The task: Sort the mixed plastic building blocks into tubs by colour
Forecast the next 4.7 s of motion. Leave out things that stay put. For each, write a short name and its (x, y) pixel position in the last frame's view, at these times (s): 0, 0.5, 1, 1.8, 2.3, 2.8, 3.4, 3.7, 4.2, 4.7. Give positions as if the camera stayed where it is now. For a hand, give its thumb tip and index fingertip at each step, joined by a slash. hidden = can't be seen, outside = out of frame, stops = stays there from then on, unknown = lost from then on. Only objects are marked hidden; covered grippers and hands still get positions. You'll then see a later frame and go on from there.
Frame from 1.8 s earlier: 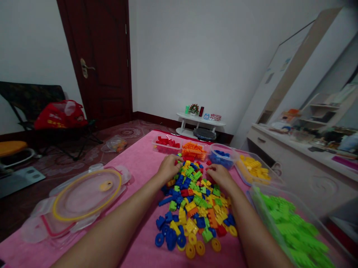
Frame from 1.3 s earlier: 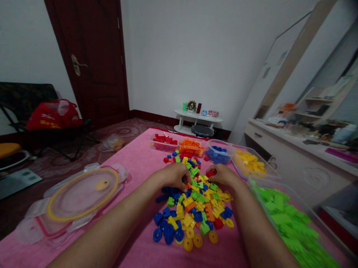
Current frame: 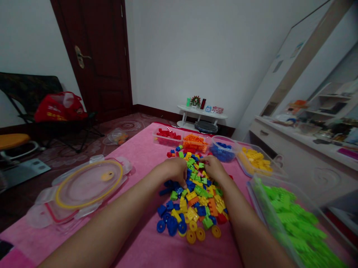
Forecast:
handful of red blocks: hidden hidden (185, 160) (169, 129) hidden hidden hidden hidden hidden hidden
handful of blue blocks: hidden hidden hidden hidden hidden hidden (190, 173) (186, 181) (197, 157) (203, 151)
left hand: (184, 188)/(185, 183) (187, 177)/(185, 177) (192, 150)/(195, 155) (165, 121)/(171, 123) (175, 132)/(171, 130) unknown
right hand: (206, 165)/(199, 161) (221, 165)/(221, 161) (210, 160)/(209, 157) (209, 145)/(207, 145) (214, 142)/(212, 142) (196, 159)/(192, 158) (193, 176)/(189, 170) (193, 187)/(183, 181) (193, 160)/(194, 161) (200, 151)/(201, 149)

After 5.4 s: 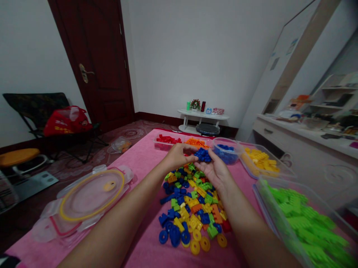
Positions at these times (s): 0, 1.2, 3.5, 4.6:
left hand: (199, 159)/(199, 152) (189, 164)/(192, 159) (204, 160)/(201, 161) (191, 177)/(199, 180)
right hand: (207, 149)/(204, 150) (203, 163)/(196, 155) unknown

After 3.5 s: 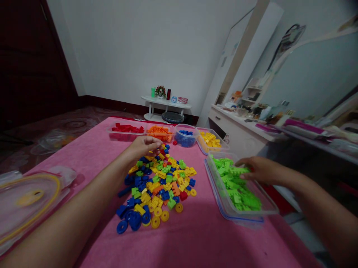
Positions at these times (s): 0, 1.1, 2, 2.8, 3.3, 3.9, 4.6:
handful of green blocks: hidden hidden hidden (180, 157) (173, 162) (204, 145) hidden
left hand: (164, 144)/(163, 146) (154, 163)/(162, 164) (158, 166)/(157, 163) (161, 147)/(159, 149) (169, 152)/(173, 143) (168, 140)/(170, 137) (168, 182)/(178, 178)

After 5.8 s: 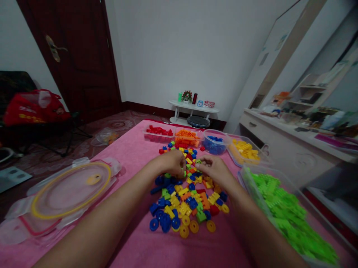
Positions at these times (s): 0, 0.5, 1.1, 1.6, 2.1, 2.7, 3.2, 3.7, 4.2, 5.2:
handful of green blocks: hidden (203, 163) hidden hidden (213, 184) (207, 175) (200, 164) (237, 158) (297, 210) hidden
left hand: (181, 174)/(184, 174) (179, 175)/(186, 173) (169, 177)/(174, 169) (171, 168)/(173, 166) (180, 159)/(180, 157) (186, 158)/(185, 155) (201, 153)/(206, 148) (204, 152)/(207, 148) (198, 152)/(200, 151) (186, 166)/(190, 165)
right hand: (196, 167)/(197, 166) (204, 155)/(198, 156) (199, 189)/(199, 178) (205, 187)/(201, 181) (221, 193)/(208, 186) (208, 178)/(209, 176) (203, 154)/(198, 157) (233, 145)/(229, 148) (289, 191)/(283, 198) (207, 168)/(204, 167)

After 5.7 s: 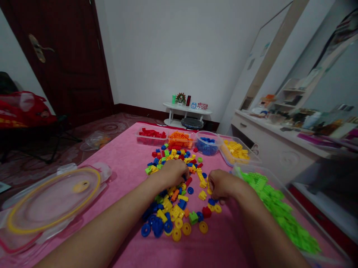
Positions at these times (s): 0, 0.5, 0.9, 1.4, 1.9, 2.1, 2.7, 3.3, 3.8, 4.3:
handful of blue blocks: hidden (190, 165) (193, 181) (188, 178) (187, 202) (196, 181) hidden hidden hidden hidden
left hand: (182, 180)/(188, 178) (187, 163)/(190, 160) (180, 161)/(182, 159) (169, 144)/(168, 146) (162, 150)/(163, 151) stops
right hand: (218, 197)/(213, 194) (190, 159)/(187, 161) (184, 188)/(182, 189) (183, 183)/(182, 186) (189, 209)/(182, 204) (194, 185)/(192, 181) (186, 147)/(186, 144) (165, 184)/(167, 167) (168, 176)/(161, 174) (164, 178)/(159, 176)

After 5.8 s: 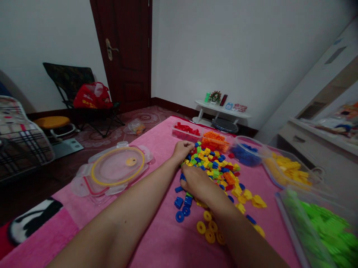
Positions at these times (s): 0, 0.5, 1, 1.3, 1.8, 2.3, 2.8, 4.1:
handful of blue blocks: hidden hidden hidden hidden hidden (198, 185) (201, 175) (195, 187)
right hand: (185, 179)/(183, 173) (187, 182)/(183, 177) (244, 130)/(246, 131) (253, 139)/(257, 138) (212, 163)/(212, 158) (201, 189)/(190, 185) (200, 179)/(194, 175) (186, 197)/(179, 190)

